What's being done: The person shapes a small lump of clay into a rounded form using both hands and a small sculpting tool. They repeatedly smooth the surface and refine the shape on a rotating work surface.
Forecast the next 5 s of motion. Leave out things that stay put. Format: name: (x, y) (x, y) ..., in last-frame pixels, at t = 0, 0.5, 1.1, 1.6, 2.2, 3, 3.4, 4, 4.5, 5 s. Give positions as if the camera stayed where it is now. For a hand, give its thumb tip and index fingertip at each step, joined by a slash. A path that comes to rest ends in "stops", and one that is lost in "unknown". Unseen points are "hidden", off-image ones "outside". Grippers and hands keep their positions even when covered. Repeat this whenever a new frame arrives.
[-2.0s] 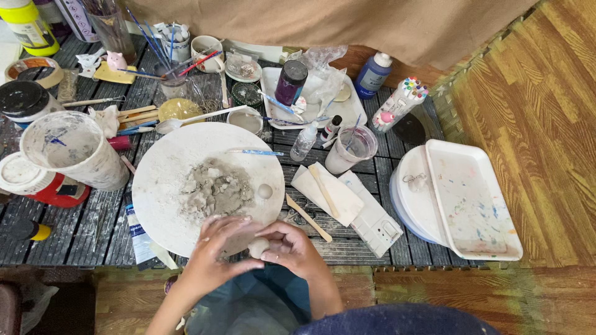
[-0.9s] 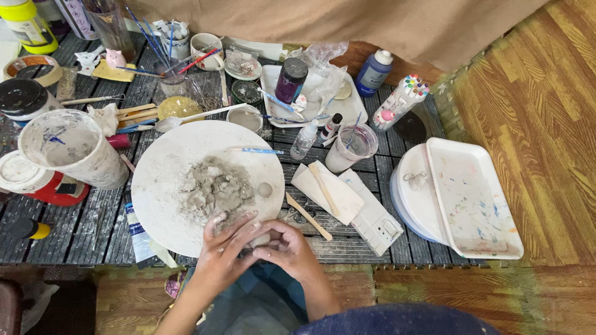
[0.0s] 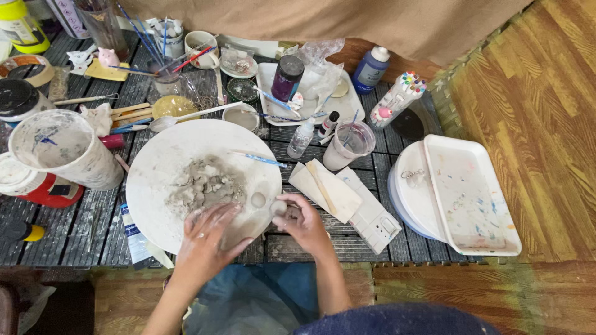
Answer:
oval gray clay lump: (278, 207) (260, 218) (253, 220) (260, 223) (220, 242) (226, 257) (235, 259) (243, 264) (243, 266) (245, 269)
round gray clay ball: (258, 200) (258, 200) (233, 223) (241, 222) stops
light blue sculpting tool: (262, 159) (262, 159) (262, 159) (262, 159) (261, 185) (277, 256) (285, 252) (283, 247) (286, 246) (288, 246)
left hand: (249, 243)/(236, 208) (241, 241)/(231, 211) (239, 237)/(228, 208) (242, 244)/(231, 214) (233, 255)/(219, 225) (241, 265)/(226, 239) (246, 271)/(234, 243) (252, 277)/(243, 248) (252, 280)/(244, 250) (254, 282)/(245, 253)
right hand: (276, 221)/(279, 201) (258, 228)/(262, 208) (246, 233)/(254, 210) (263, 234)/(261, 214) (272, 195)/(277, 187) (273, 246)/(277, 247) (267, 259)/(268, 257) (267, 260)/(265, 259) (271, 256)/(269, 257) (271, 255)/(268, 255)

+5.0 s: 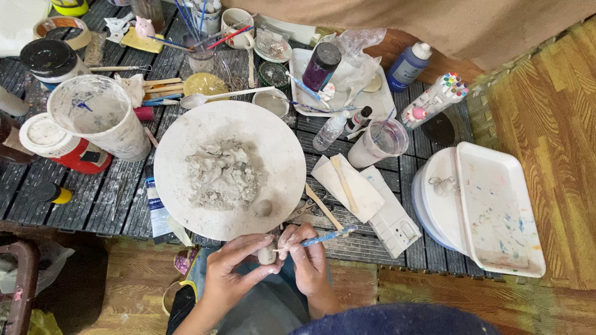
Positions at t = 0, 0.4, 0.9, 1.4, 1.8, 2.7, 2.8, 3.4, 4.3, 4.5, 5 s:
oval gray clay lump: (267, 255) (269, 257) (267, 253) (239, 235) (232, 235) (235, 237) (233, 236) (237, 219) (251, 223) (251, 223) (243, 223)
light blue sculpting tool: (319, 239) (321, 236) (335, 222) (284, 162) stops
thin dark blue paintbrush: (384, 127) (384, 127) (384, 127) (384, 127) (384, 127) (301, 101) (298, 102) (330, 169) (311, 218) (310, 219) (320, 215)
left hand: (274, 269)/(268, 239) (274, 271)/(270, 241) (273, 267)/(271, 237) (245, 248)/(242, 221) (238, 248)/(234, 221) (241, 250)/(236, 224) (240, 249)/(233, 223) (242, 232)/(237, 204) (256, 235)/(252, 208) (257, 235)/(252, 208) (248, 236)/(240, 214)
right hand: (295, 245)/(291, 244) (298, 243)/(293, 244) (319, 229)/(311, 232) (311, 174)/(317, 171) (394, 146)/(408, 144) (292, 96)/(293, 92) (286, 101)/(286, 100) (337, 173)/(341, 173) (323, 218)/(328, 216) (323, 216)/(327, 215) (334, 215)/(337, 216)

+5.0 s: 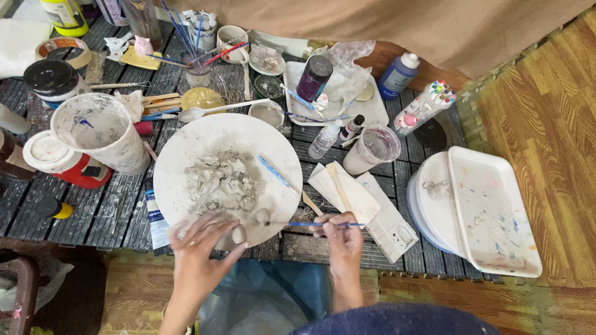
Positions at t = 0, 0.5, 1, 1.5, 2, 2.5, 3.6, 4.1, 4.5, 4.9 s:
oval gray clay lump: (238, 234) (233, 231) (230, 230) hidden hidden hidden (235, 228) (263, 237) stops
round gray clay ball: (263, 216) (263, 216) (263, 216) (267, 215) (256, 229) (258, 232) (200, 231) (234, 243) (246, 241) (247, 241)
thin dark blue paintbrush: (315, 224) (302, 133) (301, 132) (329, 212) (313, 227) (320, 223) (277, 139) stops
left hand: (244, 247)/(235, 226) (235, 245)/(229, 220) (237, 247)/(227, 214) (269, 226)/(263, 207) (256, 244)/(252, 217) (257, 247)/(256, 221) (208, 241)/(197, 220) (241, 254)/(233, 232) (249, 253)/(244, 231) (250, 255)/(241, 229)
right hand: (328, 224)/(331, 224) (298, 134)/(305, 135) (298, 134)/(304, 135) (346, 215)/(344, 217) (328, 220)/(322, 221) (339, 214)/(332, 212) (227, 246)/(232, 218) (262, 252)/(269, 223) (270, 245)/(267, 227) (265, 246)/(264, 226)

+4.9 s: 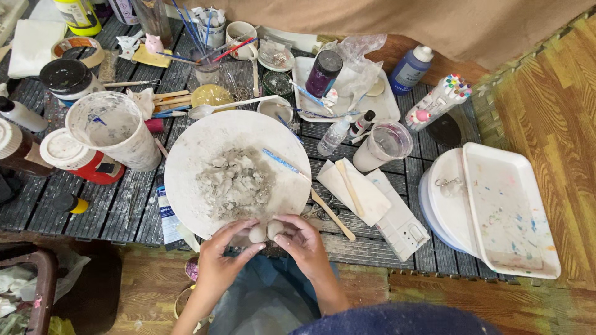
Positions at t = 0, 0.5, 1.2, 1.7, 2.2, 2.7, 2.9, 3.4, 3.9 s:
oval gray clay lump: (276, 229) (272, 230) (260, 230) (262, 232) (262, 231) (273, 225) (273, 221) (270, 217) (267, 213)
round gray clay ball: (258, 234) (256, 234) (253, 220) (256, 223) (258, 219) (270, 214) (272, 209) (271, 205) (267, 201)
left hand: (261, 247)/(252, 221) (259, 247)/(254, 225) (259, 244)/(249, 211) (262, 243)/(241, 207) (263, 241)/(240, 201) (275, 239)/(270, 207) (275, 236)/(267, 200) (270, 228)/(266, 192) (265, 222)/(262, 187)
right hand: (276, 239)/(275, 218) (272, 242)/(269, 219) (267, 236)/(266, 219) (268, 238)/(268, 223) (270, 233)/(271, 215) (275, 207)/(272, 197) (272, 209)/(271, 194) (268, 207)/(265, 195) (270, 200)/(266, 190)

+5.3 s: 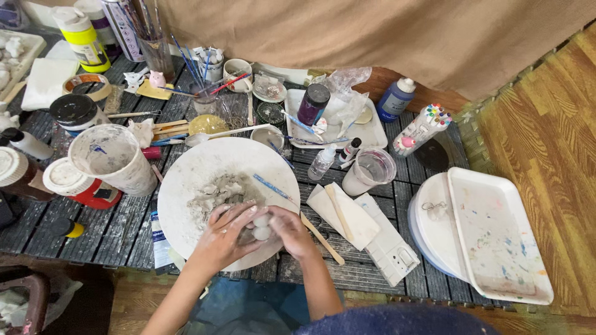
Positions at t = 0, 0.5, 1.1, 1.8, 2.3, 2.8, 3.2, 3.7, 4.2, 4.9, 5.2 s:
oval gray clay lump: (262, 233) (262, 233) (261, 236) (258, 230) (254, 229) (255, 228) (256, 228) (252, 227) (256, 226) (267, 219) (267, 217)
round gray clay ball: (261, 221) (262, 221) (259, 224) (256, 219) (252, 218) (254, 219) (252, 217) (245, 218) (251, 217) stops
left hand: (262, 242)/(255, 207) (259, 244)/(257, 211) (261, 245)/(252, 208) (258, 239)/(249, 205) (258, 240)/(253, 205) (257, 238)/(255, 206) (262, 240)/(251, 202) (253, 236)/(243, 204) (257, 246)/(250, 201) (255, 235)/(255, 208) (253, 231)/(252, 206)
right hand: (273, 216)/(263, 211) (264, 222)/(261, 216) (269, 221)/(260, 213) (276, 211)/(260, 209) (257, 233)/(251, 215) (258, 232)/(255, 210) (270, 219)/(261, 207) (254, 243)/(254, 214) (257, 234)/(254, 216) (267, 223)/(264, 210) (266, 224)/(264, 210)

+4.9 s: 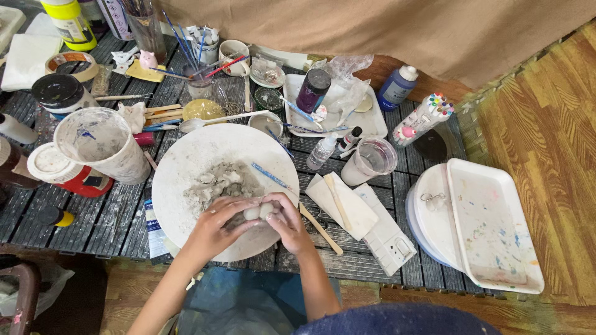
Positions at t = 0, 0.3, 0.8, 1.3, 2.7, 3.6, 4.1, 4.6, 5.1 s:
oval gray clay lump: (267, 211) (267, 210) (272, 224) (280, 239) (276, 225) (264, 219) (261, 215) stops
round gray clay ball: (251, 213) (250, 211) (258, 224) (267, 235) (262, 227) (248, 224) (246, 217) stops
left hand: (255, 228)/(254, 201) (252, 224)/(251, 199) (259, 232)/(261, 212) (267, 242)/(271, 233) (263, 242)/(258, 216) (258, 235)/(251, 208) (244, 227)/(231, 199) (243, 224)/(241, 205) (241, 224)/(242, 201)
right hand: (267, 216)/(263, 203) (266, 217)/(264, 203) (297, 200)/(269, 188) (303, 203)/(263, 208) (279, 222)/(274, 214) (265, 223)/(260, 209) (259, 220)/(259, 204) (263, 219)/(264, 203) (259, 220)/(258, 203)

